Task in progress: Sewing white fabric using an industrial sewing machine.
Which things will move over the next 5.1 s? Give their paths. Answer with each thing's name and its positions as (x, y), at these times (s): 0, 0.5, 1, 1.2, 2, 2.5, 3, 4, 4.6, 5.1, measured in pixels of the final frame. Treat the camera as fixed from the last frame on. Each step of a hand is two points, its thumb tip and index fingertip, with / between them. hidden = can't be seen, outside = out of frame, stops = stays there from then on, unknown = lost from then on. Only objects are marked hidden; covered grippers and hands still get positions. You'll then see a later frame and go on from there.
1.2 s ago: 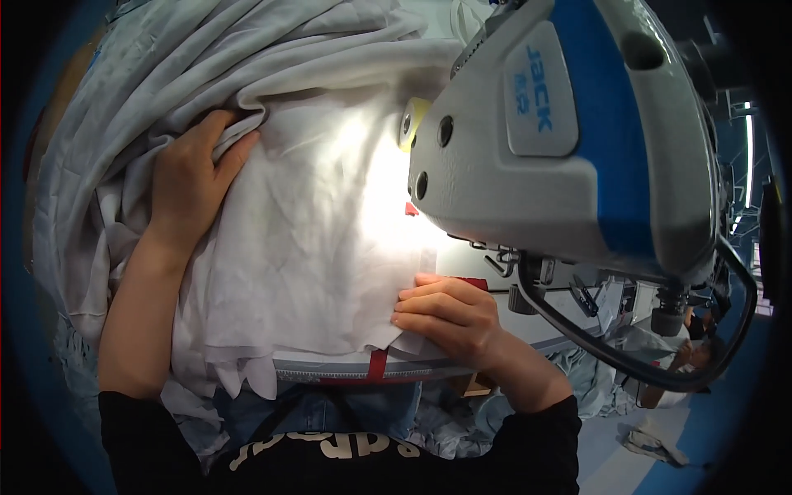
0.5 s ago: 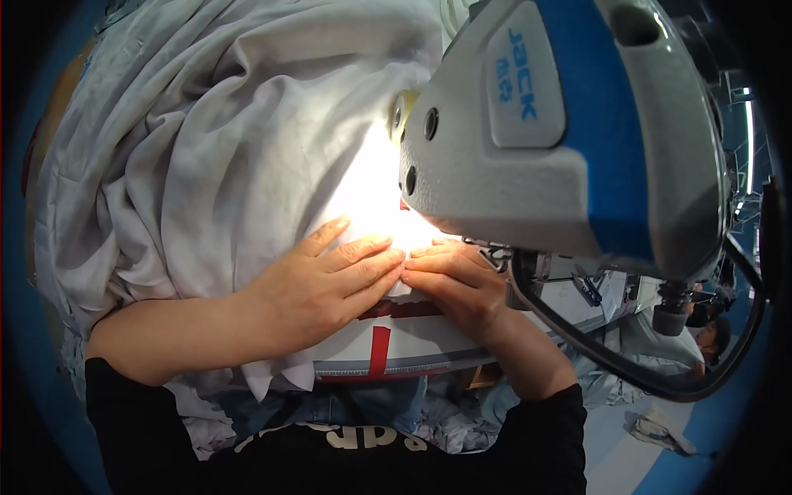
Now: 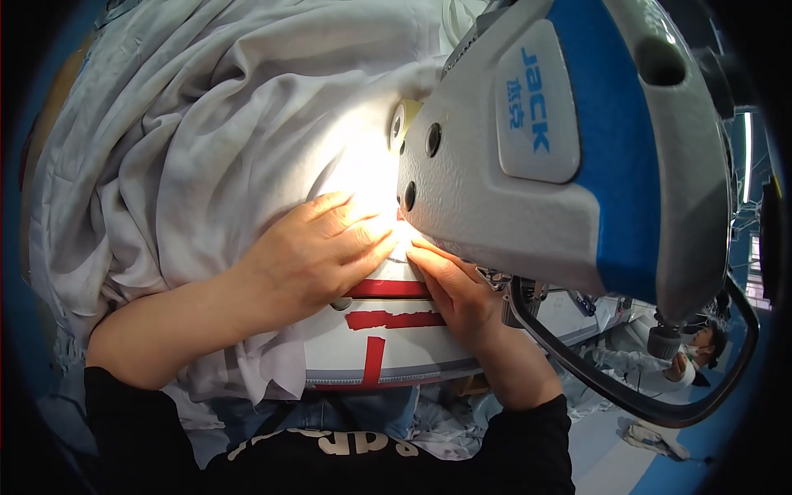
white fabric piece: (285, 167) (279, 158) (265, 208) (258, 246) (281, 325) (299, 297) (286, 289) (305, 315) (328, 297) (318, 299)
narrow white ribbon strip: hidden hidden hidden hidden hidden (526, 196) (353, 296) (342, 206) (359, 189) (330, 184)
left hand: (360, 264)/(388, 235) (360, 241)/(384, 218) (233, 137)/(225, 96) (152, 259)/(137, 228) (296, 285)/(319, 233) (351, 340)/(380, 287) (435, 338)/(437, 305) (370, 237)/(384, 231) (359, 231)/(383, 217) (362, 233)/(389, 220)
right hand: (421, 273)/(415, 256) (432, 278)/(427, 261) (429, 252)/(425, 239) (352, 421)/(337, 403) (327, 429)/(335, 414) (520, 203)/(532, 198) (423, 319)/(423, 305) (456, 226)/(463, 225) (405, 280)/(425, 270) (413, 262)/(408, 227)

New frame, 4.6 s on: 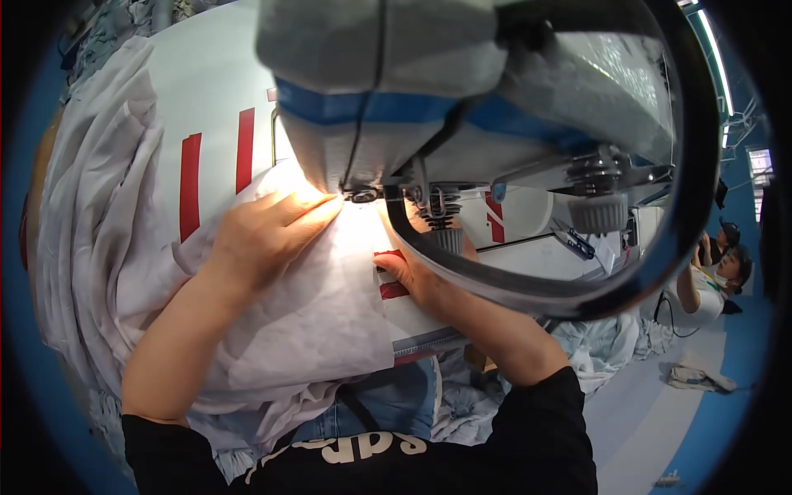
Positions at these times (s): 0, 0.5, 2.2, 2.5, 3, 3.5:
white fabric piece: (303, 297) (292, 301) (273, 350) (262, 318) (260, 309) (270, 315)
narrow white ribbon strip: (266, 177) (249, 181) (222, 273) stops
left hand: (314, 225)/(334, 206) (318, 227)/(340, 207) (191, 249)/(185, 202) (357, 418)/(341, 424) (369, 411)/(353, 418) (319, 240)/(316, 223)
right hand: (377, 266)/(397, 252) (381, 245)/(365, 211) (329, 474)/(307, 460) (342, 444)/(335, 439) (345, 451)/(356, 444) (372, 393)/(360, 390)

